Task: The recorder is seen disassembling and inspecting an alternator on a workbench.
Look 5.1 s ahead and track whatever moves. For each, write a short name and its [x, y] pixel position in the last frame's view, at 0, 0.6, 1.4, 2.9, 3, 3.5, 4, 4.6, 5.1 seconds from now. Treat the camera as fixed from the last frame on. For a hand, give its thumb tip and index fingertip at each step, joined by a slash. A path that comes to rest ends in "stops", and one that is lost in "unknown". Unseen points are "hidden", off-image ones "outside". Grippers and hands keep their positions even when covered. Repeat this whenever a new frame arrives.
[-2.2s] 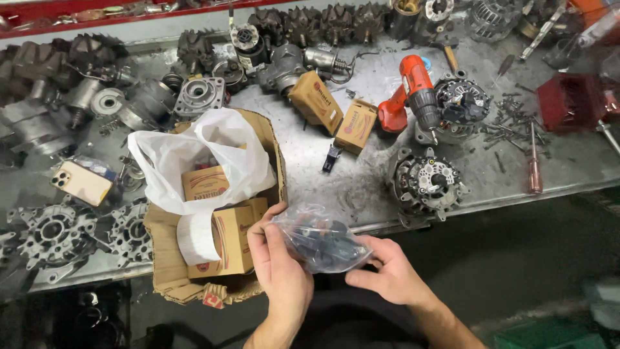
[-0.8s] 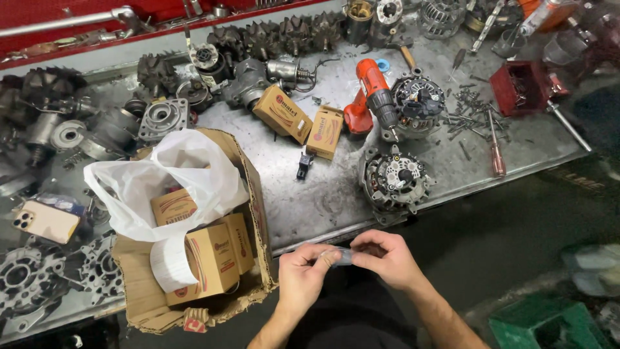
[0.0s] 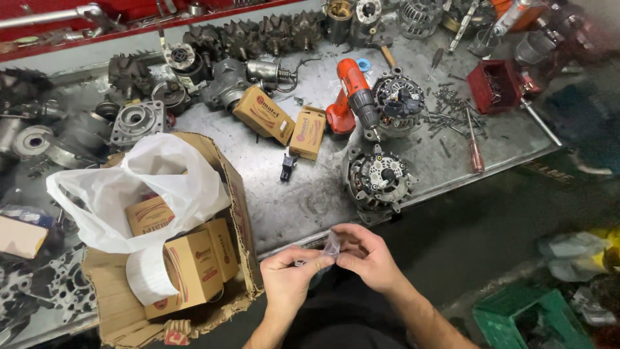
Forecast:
clear plastic bag: [329, 248] [333, 249] [342, 253] [402, 226] [386, 200] hidden hidden hidden hidden
black voltage regulator: hidden [335, 252] [346, 254] [342, 282] [352, 290] [325, 273] [323, 263] [323, 271] [308, 262]
left hand: [327, 258]/[321, 254] [318, 252]/[298, 240] [311, 259]/[314, 251] [324, 296]/[317, 297] [330, 300]/[318, 300] [335, 305]/[335, 265] [330, 276]/[324, 250] [329, 275]/[319, 253] [321, 265]/[307, 244]
right hand: [339, 261]/[334, 233] [354, 235]/[343, 223] [365, 239]/[363, 216] [414, 207]/[423, 208] [398, 185]/[407, 170] [359, 245]/[350, 226] [342, 258]/[333, 238] [343, 259]/[335, 257] [345, 271]/[343, 266]

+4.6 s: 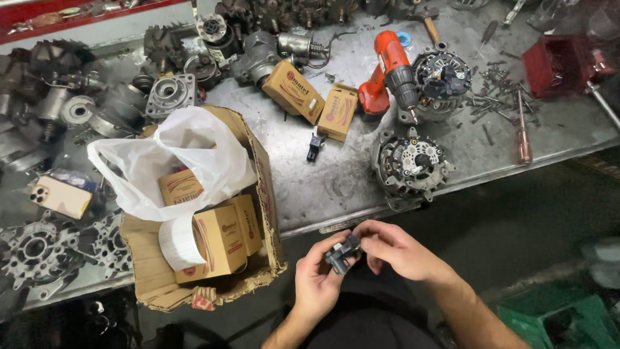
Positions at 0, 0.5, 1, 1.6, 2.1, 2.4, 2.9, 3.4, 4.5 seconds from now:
black voltage regulator: [343, 253] [329, 243] [341, 233] [397, 213] [431, 193] [427, 189] [429, 184] [434, 180] [432, 177]
small black plastic cap: hidden [364, 260] [327, 147] stops
left hand: [348, 258]/[341, 235] [341, 247]/[328, 225] [337, 234]/[339, 220] [394, 221]/[394, 208] [420, 204]/[423, 196] [420, 200]/[423, 199] [434, 196]/[419, 202] [438, 199]/[423, 154] [441, 191]/[423, 151]
right hand: [365, 244]/[356, 241] [365, 256]/[363, 250] [363, 270]/[362, 215] [413, 233]/[419, 192] [454, 200]/[449, 175] [453, 192]/[443, 172] [453, 190]/[450, 177] [451, 186]/[457, 164] [446, 184]/[440, 147]

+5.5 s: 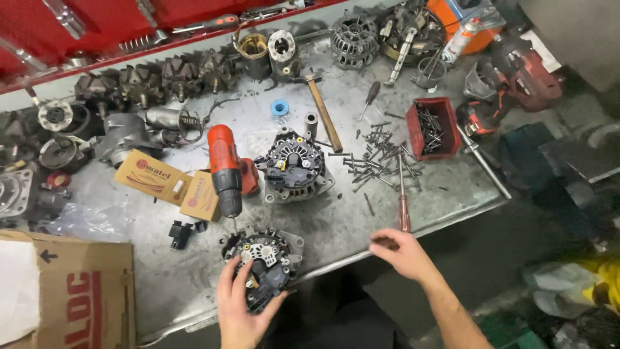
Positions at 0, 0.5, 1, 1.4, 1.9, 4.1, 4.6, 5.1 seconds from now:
black voltage regulator: [268, 286] [273, 273] [268, 276] [270, 283] [275, 280] hidden hidden [267, 279]
red bin of screws: [432, 128] [432, 128] [432, 128] [432, 128] [432, 128] [432, 128] [431, 125] [427, 144]
left hand: [281, 294]/[247, 261] [280, 287]/[240, 269] [279, 287]/[233, 278] [279, 294]/[236, 284] [282, 290]/[237, 281] unknown
right hand: [372, 247]/[372, 238] [386, 139]/[384, 130] [382, 134]/[376, 123] [399, 119]/[395, 108] [405, 118]/[400, 111] [451, 121]/[444, 120] [452, 117]/[459, 97] [456, 134]/[451, 122]

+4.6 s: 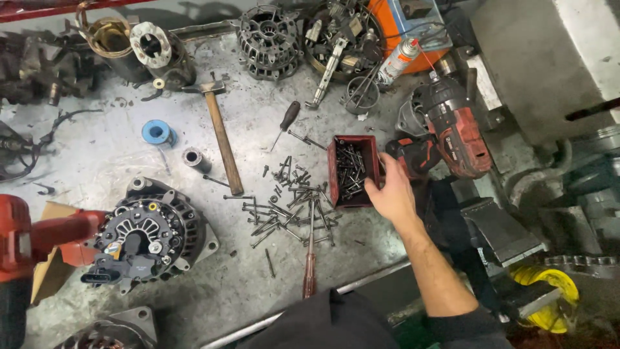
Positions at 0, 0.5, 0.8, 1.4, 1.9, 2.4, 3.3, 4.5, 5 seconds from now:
red bin of screws: [355, 171] [340, 203] [261, 279] [259, 283] [250, 285] [250, 284] [254, 278] [253, 273] [256, 272]
right hand: [369, 179]/[379, 156] [363, 213]/[360, 195] [291, 283]/[284, 252] outside/[254, 299] outside/[248, 316] [247, 327]/[248, 326] [244, 319]/[254, 314] [231, 328]/[230, 323] [245, 322]/[252, 308]

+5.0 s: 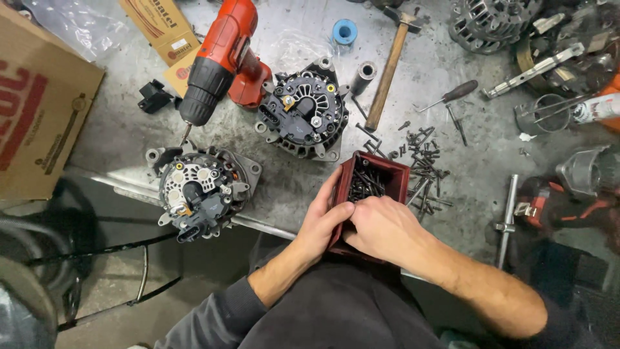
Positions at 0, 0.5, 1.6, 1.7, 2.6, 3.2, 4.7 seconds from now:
red bin of screws: [369, 203] [369, 203] [343, 208] [346, 206] [345, 201] stops
small metal screw: hidden hidden [428, 236] [421, 237] [323, 231] [234, 227] [244, 225]
left hand: [349, 208]/[343, 169] [349, 209]/[341, 168] [332, 211]/[325, 188] [334, 206]/[328, 190] [296, 229]/[298, 216] [177, 246]/[177, 252] [179, 244]/[181, 194]
right hand: [354, 233]/[363, 227] [350, 225]/[356, 222] [433, 231]/[423, 239] [427, 230]/[416, 238] [330, 212]/[309, 217] [308, 229]/[236, 192] [246, 229]/[248, 219]

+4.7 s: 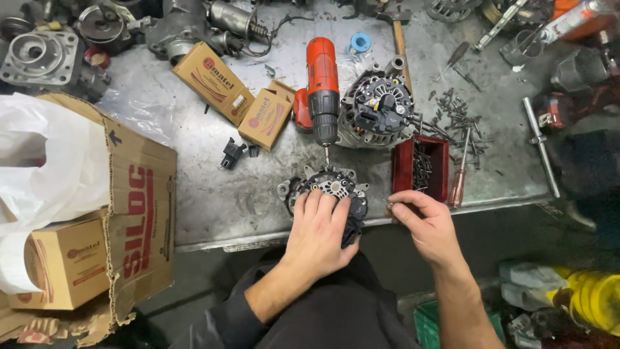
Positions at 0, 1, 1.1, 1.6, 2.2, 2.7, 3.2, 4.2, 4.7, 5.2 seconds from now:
black voltage regulator: [354, 215] [339, 222] [338, 223] [338, 222] [329, 225] stops
small metal screw: [390, 205] [360, 220] [359, 220] [357, 218] [356, 218] hidden hidden hidden hidden hidden
left hand: [355, 239]/[344, 195] [336, 237]/[337, 193] [336, 237]/[337, 194] [337, 235]/[332, 193] [332, 240]/[313, 198] [331, 240]/[321, 197] [332, 240]/[329, 193] stops
right hand: [395, 206]/[390, 199] [362, 226]/[367, 221] [362, 226]/[367, 220] [358, 224]/[361, 221] [357, 222]/[364, 219] [360, 236]/[367, 184] [357, 232]/[356, 190] [355, 218]/[362, 211] [448, 186]/[455, 183] [416, 160]/[415, 155]

